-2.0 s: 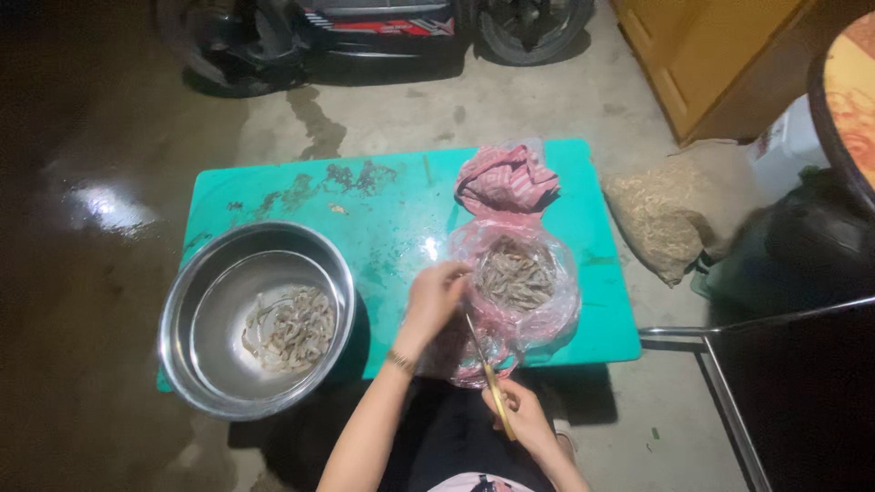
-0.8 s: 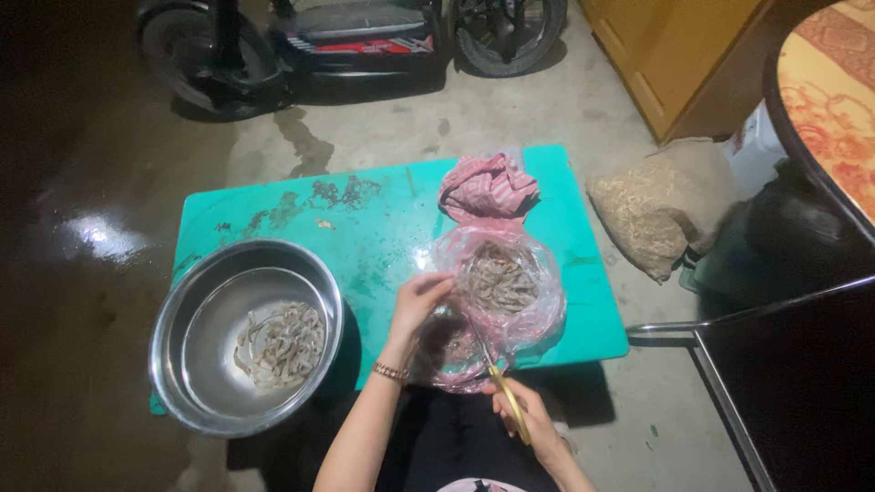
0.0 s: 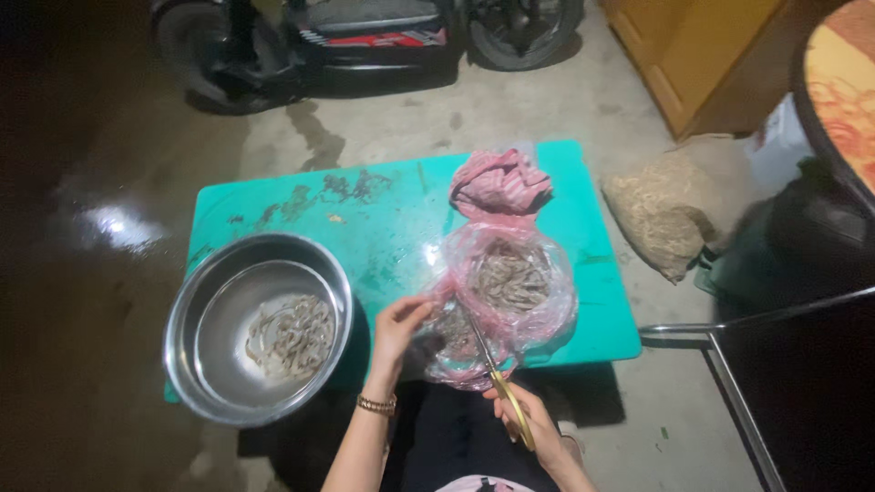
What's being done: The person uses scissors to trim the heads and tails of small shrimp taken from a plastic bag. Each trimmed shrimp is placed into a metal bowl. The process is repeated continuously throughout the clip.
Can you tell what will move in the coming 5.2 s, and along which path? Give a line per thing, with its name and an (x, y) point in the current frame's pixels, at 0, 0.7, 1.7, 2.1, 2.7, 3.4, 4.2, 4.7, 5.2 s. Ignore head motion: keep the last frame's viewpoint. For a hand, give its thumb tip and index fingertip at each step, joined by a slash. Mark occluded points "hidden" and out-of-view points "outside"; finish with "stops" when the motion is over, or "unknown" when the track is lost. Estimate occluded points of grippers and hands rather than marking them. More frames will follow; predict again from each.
gold-handled scissors: (496, 377) (464, 387) (464, 386) (469, 388) (476, 385) (454, 390) (469, 379) (472, 395) (482, 390)
small grey shrimp: (440, 303) (432, 343) hidden hidden hidden hidden hidden hidden hidden
small grey shrimp: hidden hidden hidden hidden (446, 277) (420, 342) hidden hidden hidden
left hand: (429, 306)/(429, 300) (426, 345)/(429, 340) (457, 294)/(462, 287) (481, 279)/(481, 278) (436, 283)/(438, 275) (414, 345)/(417, 339) (303, 336)/(286, 318) (503, 291)/(505, 290) (483, 284)/(477, 269)
right hand: (505, 401)/(490, 395) (463, 405)/(456, 408) (464, 403)/(459, 410) (467, 403)/(461, 411) (477, 408)/(465, 399) (450, 408)/(447, 411) (469, 397)/(462, 402) (468, 407)/(465, 414) (481, 408)/(475, 412)

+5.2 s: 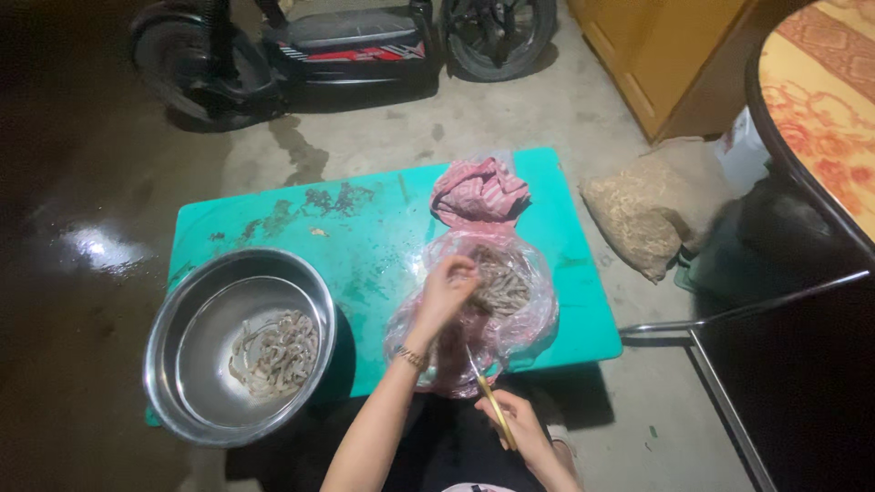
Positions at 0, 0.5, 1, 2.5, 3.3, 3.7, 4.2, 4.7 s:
gold-handled scissors: (484, 385) (473, 389) (469, 387) (490, 380) (465, 388) (468, 385) (477, 378) (480, 380)
small grey shrimp: (480, 275) (434, 342) (429, 344) hidden hidden hidden hidden hidden
small grey shrimp: hidden hidden hidden (463, 268) (429, 344) (430, 344) (374, 335) hidden
left hand: (480, 277)/(473, 263) (428, 347)/(429, 341) (423, 348)/(424, 342) (460, 274)/(456, 263) (424, 348)/(424, 344) (426, 347)/(426, 343) (370, 344)/(369, 336) (444, 304)/(445, 295)
right hand: (485, 404)/(478, 409) (476, 412)/(466, 403) (470, 403)/(465, 413) (492, 400)/(483, 401) (467, 409)/(462, 412) (469, 402)/(465, 415) (482, 395)/(472, 404) (483, 394)/(474, 405)

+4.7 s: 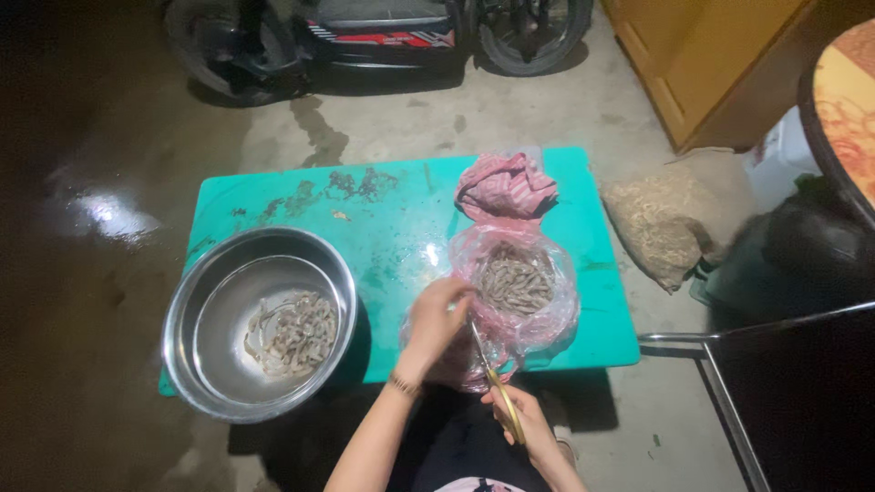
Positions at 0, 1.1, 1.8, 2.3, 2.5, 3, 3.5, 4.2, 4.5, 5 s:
small grey shrimp: hidden (477, 274) (454, 331) (450, 338) (445, 334) hidden hidden hidden hidden hidden
small grey shrimp: hidden hidden hidden hidden hidden hidden hidden (454, 325) (452, 336) (433, 320)
left hand: (468, 299)/(469, 290) (473, 278)/(473, 266) (448, 336)/(450, 331) (445, 343)/(447, 338) (441, 339)/(440, 331) (364, 312)/(352, 294) (476, 297)/(470, 289) (450, 332)/(449, 324) (446, 342)/(446, 336) (432, 336)/(426, 315)
right hand: (496, 393)/(486, 404) (511, 397)/(495, 392) (481, 408)/(473, 398) (481, 397)/(476, 409) (485, 390)/(476, 403) (489, 391)/(481, 400) (499, 400)/(489, 408) (488, 404)/(478, 396) (481, 405)/(474, 406) (492, 389)/(479, 399)

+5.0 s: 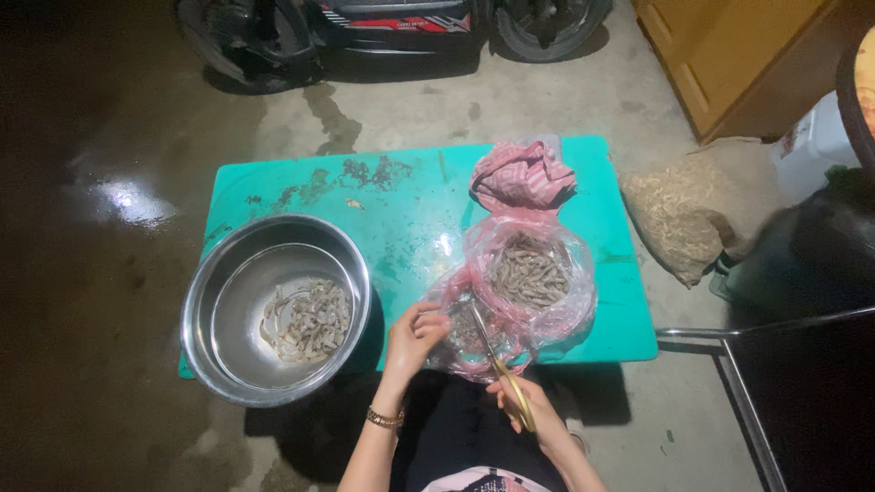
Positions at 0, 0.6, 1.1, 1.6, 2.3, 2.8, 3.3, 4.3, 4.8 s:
gold-handled scissors: (500, 366) (501, 368) (512, 378) (511, 379) (494, 374) (507, 363) (507, 372) (513, 375) (518, 373)
small grey shrimp: hidden hidden hidden (469, 286) (463, 325) (352, 298) hidden hidden hidden
left hand: (445, 328)/(439, 307) (451, 287)/(450, 272) (534, 250)/(538, 249) (464, 289)/(465, 281) (457, 328)/(458, 322) (362, 305)/(355, 292) (503, 273)/(506, 263) (511, 252)/(511, 237) (519, 239)/(518, 229)
right hand: (504, 382)/(491, 391) (504, 382)/(492, 394) (513, 393)/(501, 403) (512, 403)/(501, 397) (492, 394)/(487, 399) (511, 381)/(499, 388) (510, 389)/(500, 400) (514, 396)/(504, 406) (520, 392)/(506, 395)

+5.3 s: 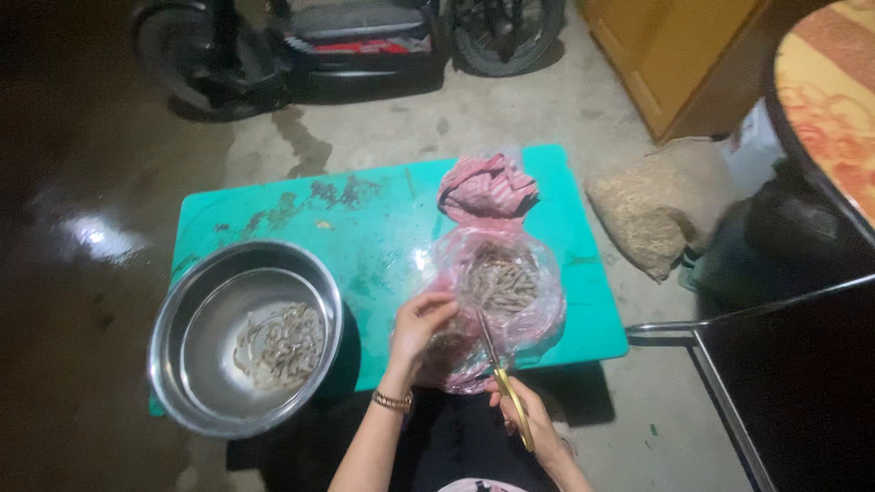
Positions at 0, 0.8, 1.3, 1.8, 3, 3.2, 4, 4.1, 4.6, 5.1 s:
gold-handled scissors: (502, 376) (474, 388) (472, 384) (479, 377) (493, 381) (492, 380) (505, 378) (497, 379) (478, 380) (486, 374)
small grey shrimp: (458, 301) (438, 335) (443, 341) (402, 333) hidden hidden hidden hidden hidden hidden
small grey shrimp: hidden hidden hidden hidden hidden hidden (466, 294) (457, 311) (446, 333) (392, 329)
left hand: (452, 308)/(452, 300) (432, 342)/(431, 331) (438, 348)/(438, 338) (400, 344)/(396, 330) (483, 278)/(484, 277) (478, 280)/(476, 273) (459, 298)/(459, 292) (452, 317)/(451, 311) (442, 337)/(441, 334) (384, 333)/(385, 325)
right hand: (502, 399)/(489, 387) (475, 411)/(464, 399) (469, 402)/(463, 406) (481, 392)/(471, 399) (495, 399)/(486, 408) (494, 398)/(486, 409) (506, 402)/(493, 390) (496, 403)/(486, 391) (475, 404)/(472, 403) (488, 391)/(479, 398)

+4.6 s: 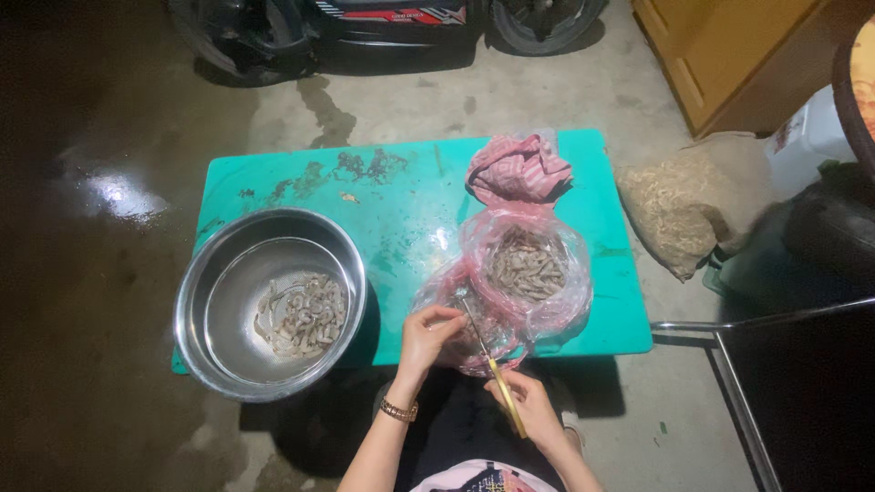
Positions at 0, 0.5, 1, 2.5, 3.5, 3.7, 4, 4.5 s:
gold-handled scissors: (494, 366) (503, 361) (500, 362) (516, 372) (518, 369) (517, 371) (499, 379) (489, 367)
small grey shrimp: (466, 317) (412, 308) hidden hidden hidden hidden hidden hidden
small grey shrimp: hidden hidden hidden hidden (520, 225) (501, 244) (457, 305) (454, 320)
left hand: (462, 320)/(461, 318) (404, 311)/(405, 304) (403, 304)/(402, 295) (540, 244)/(546, 243) (516, 232)/(512, 222) (493, 251)/(491, 240) (451, 312)/(451, 301) (450, 325)/(450, 315)
right hand: (490, 389)/(486, 389) (504, 378)/(493, 384) (502, 380)/(494, 387) (511, 389)/(510, 402) (515, 388)/(505, 390) (516, 397)/(507, 391) (497, 408)/(490, 396) (487, 390)/(482, 390)

